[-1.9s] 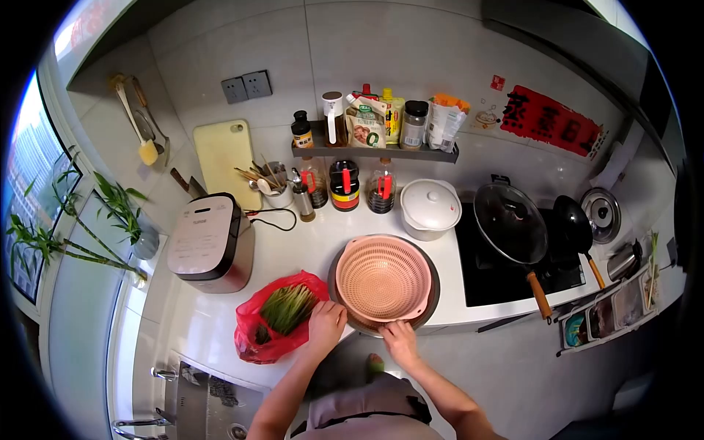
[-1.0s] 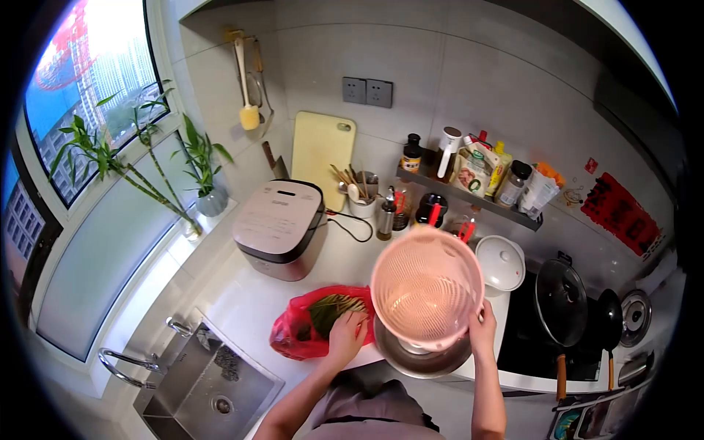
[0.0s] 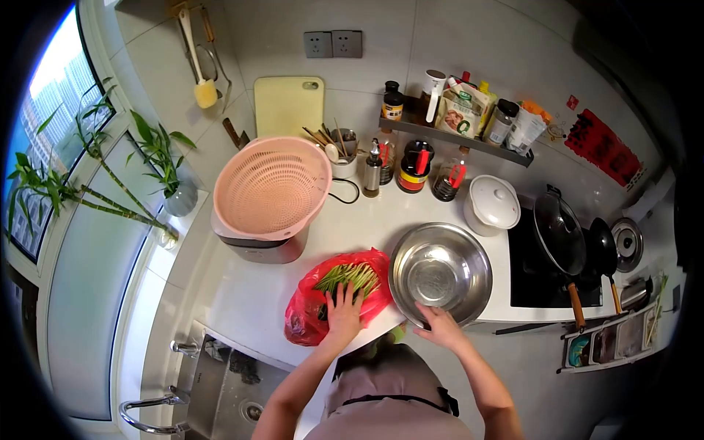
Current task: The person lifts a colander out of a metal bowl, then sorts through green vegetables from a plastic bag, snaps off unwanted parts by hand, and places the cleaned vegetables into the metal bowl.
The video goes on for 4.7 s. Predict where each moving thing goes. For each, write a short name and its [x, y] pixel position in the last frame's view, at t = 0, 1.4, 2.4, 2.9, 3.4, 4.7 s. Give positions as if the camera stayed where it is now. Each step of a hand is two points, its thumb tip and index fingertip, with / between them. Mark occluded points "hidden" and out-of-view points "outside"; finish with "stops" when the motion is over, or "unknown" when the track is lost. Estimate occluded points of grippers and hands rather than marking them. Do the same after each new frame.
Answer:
stainless steel bowl: [440, 275] [421, 285] stops
green vegetable stalk: hidden hidden [395, 249] [381, 257] [398, 259] [405, 247]
left hand: [364, 315]/[361, 292] [327, 246]/[327, 240] [332, 324]/[324, 327] [345, 294]/[348, 281] [346, 301]/[362, 295] [339, 298]/[342, 295]
right hand: [418, 323]/[419, 302] [375, 290]/[372, 279] [406, 240]/[396, 237] [392, 248]/[381, 247] [431, 231]/[423, 228] [422, 232]/[411, 233]

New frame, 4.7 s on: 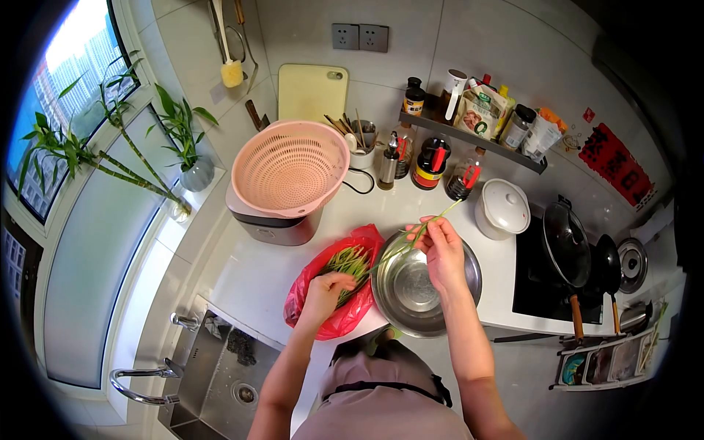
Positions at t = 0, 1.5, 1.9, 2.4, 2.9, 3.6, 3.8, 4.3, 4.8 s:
green vegetable stalk: [416, 236] [404, 252] [420, 244] [409, 246] [403, 248] [425, 242] [425, 243] [438, 249] [433, 268]
left hand: [345, 282]/[349, 280] [381, 274]/[381, 269] [377, 278]/[374, 272] [382, 269]/[380, 265] [381, 278]/[385, 276] [326, 310]/[329, 307] [341, 310]/[340, 302] [386, 299]/[389, 296] [400, 327]/[404, 320]
right hand: [433, 222]/[422, 221] [396, 258]/[388, 256] [418, 244]/[410, 242] [410, 245]/[402, 242] [403, 249]/[395, 245] [432, 238]/[422, 234] [434, 238]/[424, 234] [459, 237]/[449, 233] [426, 255]/[424, 259]

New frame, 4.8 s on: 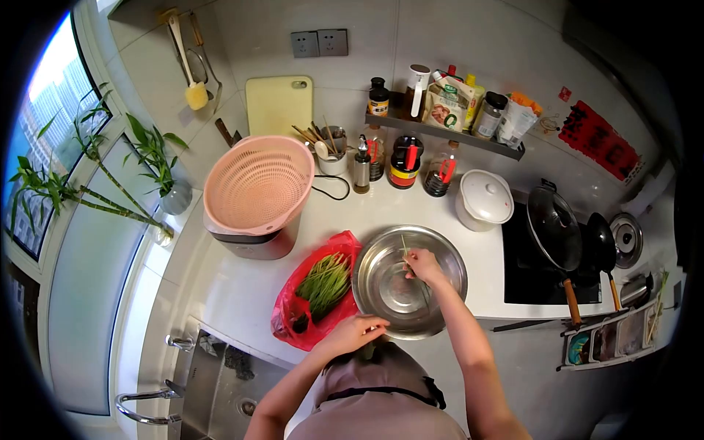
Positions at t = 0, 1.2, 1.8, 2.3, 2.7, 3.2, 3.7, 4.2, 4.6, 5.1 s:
green vegetable stalk: [411, 269] [393, 278] stops
green vegetable stalk: hidden hidden hidden [329, 275] [331, 270] [341, 276] [352, 280] [391, 272] [399, 262] [400, 260]
left hand: [383, 332]/[386, 325] [318, 288]/[312, 280] [338, 281]/[334, 279] [334, 285]/[330, 283] [330, 271]/[329, 269] [330, 263]/[329, 260] [325, 261]/[324, 262] [335, 321]/[333, 325] [332, 325]/[326, 327] [325, 296]/[325, 290]
right hand: [405, 256]/[404, 261] [346, 304]/[348, 298] [356, 298]/[355, 295] [372, 289]/[370, 285] [339, 281]/[335, 269] [346, 286]/[345, 276] [355, 286]/[355, 277] [412, 243]/[401, 238] [430, 231]/[419, 226] [431, 230]/[420, 225]

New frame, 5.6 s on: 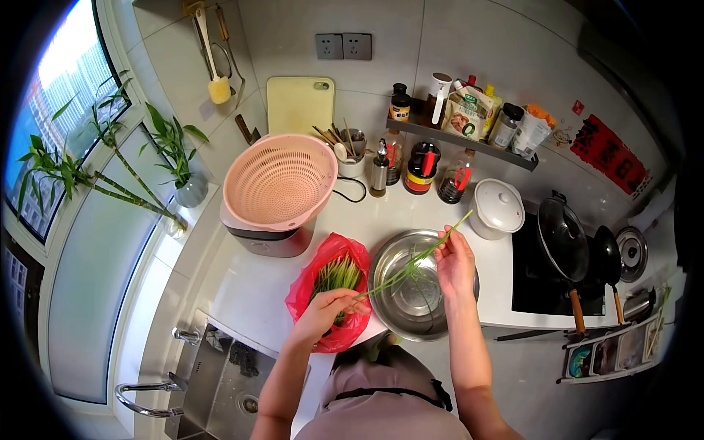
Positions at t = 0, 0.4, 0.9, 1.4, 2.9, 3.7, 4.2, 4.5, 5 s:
green vegetable stalk: [418, 258] [422, 257] [428, 250] [428, 247] [456, 252] [466, 251] [424, 273] [410, 268] [410, 268]
left hand: [349, 297]/[361, 299] [353, 298]/[364, 297] [358, 306]/[365, 301] [340, 291]/[344, 291] [360, 304]/[366, 297] [335, 305]/[339, 300] [341, 314]/[344, 313] [340, 317]/[340, 317] [324, 337]/[314, 339]
right hand: [455, 232]/[447, 227] [454, 232]/[447, 228] [456, 231]/[448, 226] [450, 235]/[441, 231] [467, 236]/[459, 228] [468, 239]/[461, 236] [426, 260]/[426, 257] [398, 277]/[395, 270] [358, 308]/[363, 304]

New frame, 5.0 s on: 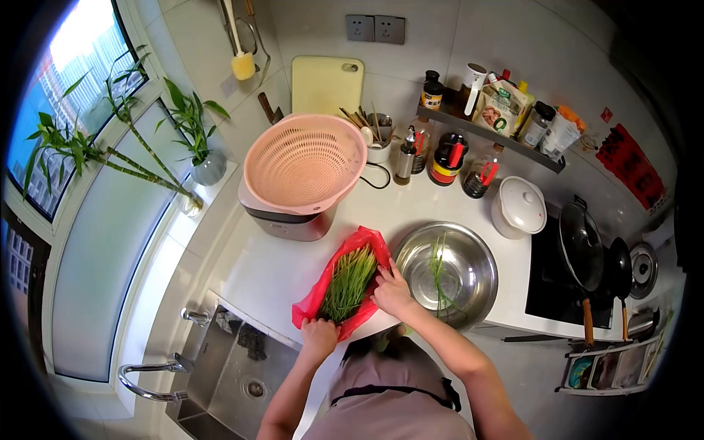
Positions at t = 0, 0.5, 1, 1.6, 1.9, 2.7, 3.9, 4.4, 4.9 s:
green vegetable stalk: hidden [343, 273] [365, 261] [410, 253] [424, 253] [438, 240] [433, 224] [439, 229] [446, 229]
left hand: [338, 326]/[328, 328] [345, 274]/[340, 270] [364, 264]/[362, 262] [379, 269]/[390, 272] [378, 281]/[392, 282] [381, 282]/[387, 278] [396, 274]/[395, 258] [403, 268]/[407, 265] [352, 286]/[352, 277]
right hand: [376, 299]/[381, 294] [361, 313]/[361, 308] [390, 276]/[386, 266] [422, 239]/[417, 240] [446, 229]/[441, 231] [459, 228]/[453, 230] [465, 222]/[459, 224] [469, 230]/[463, 232] [479, 228]/[474, 228]

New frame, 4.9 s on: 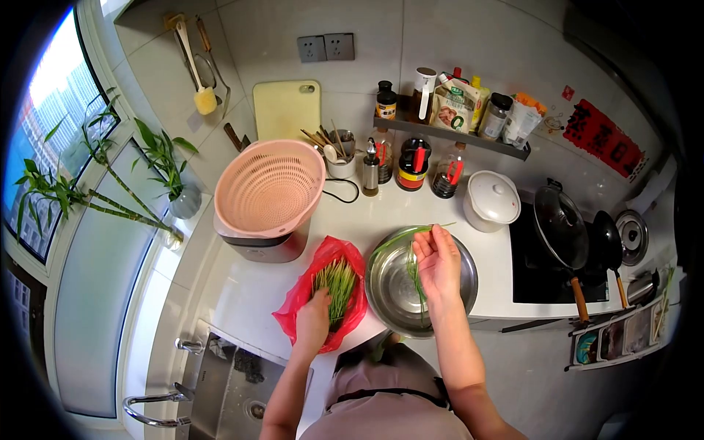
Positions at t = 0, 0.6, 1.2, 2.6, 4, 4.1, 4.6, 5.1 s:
green vegetable stalk: [406, 233] [396, 240] [420, 233] [425, 269] [414, 271] stops
green vegetable stalk: hidden hidden hidden hidden hidden hidden [324, 291] [350, 276]
left hand: [327, 300]/[326, 291] [350, 283]/[347, 270] [352, 293]/[357, 291] [340, 317]/[338, 318] [310, 285]/[306, 289] [312, 285]/[307, 288] [323, 283]/[321, 284] [332, 284]/[344, 284]
right hand: [439, 228]/[434, 229] [429, 232]/[423, 233] [464, 225]/[461, 226] [423, 249]/[422, 252] [374, 292]/[369, 289] [373, 297]/[368, 294] [358, 292]/[353, 288] [355, 271]/[351, 268]

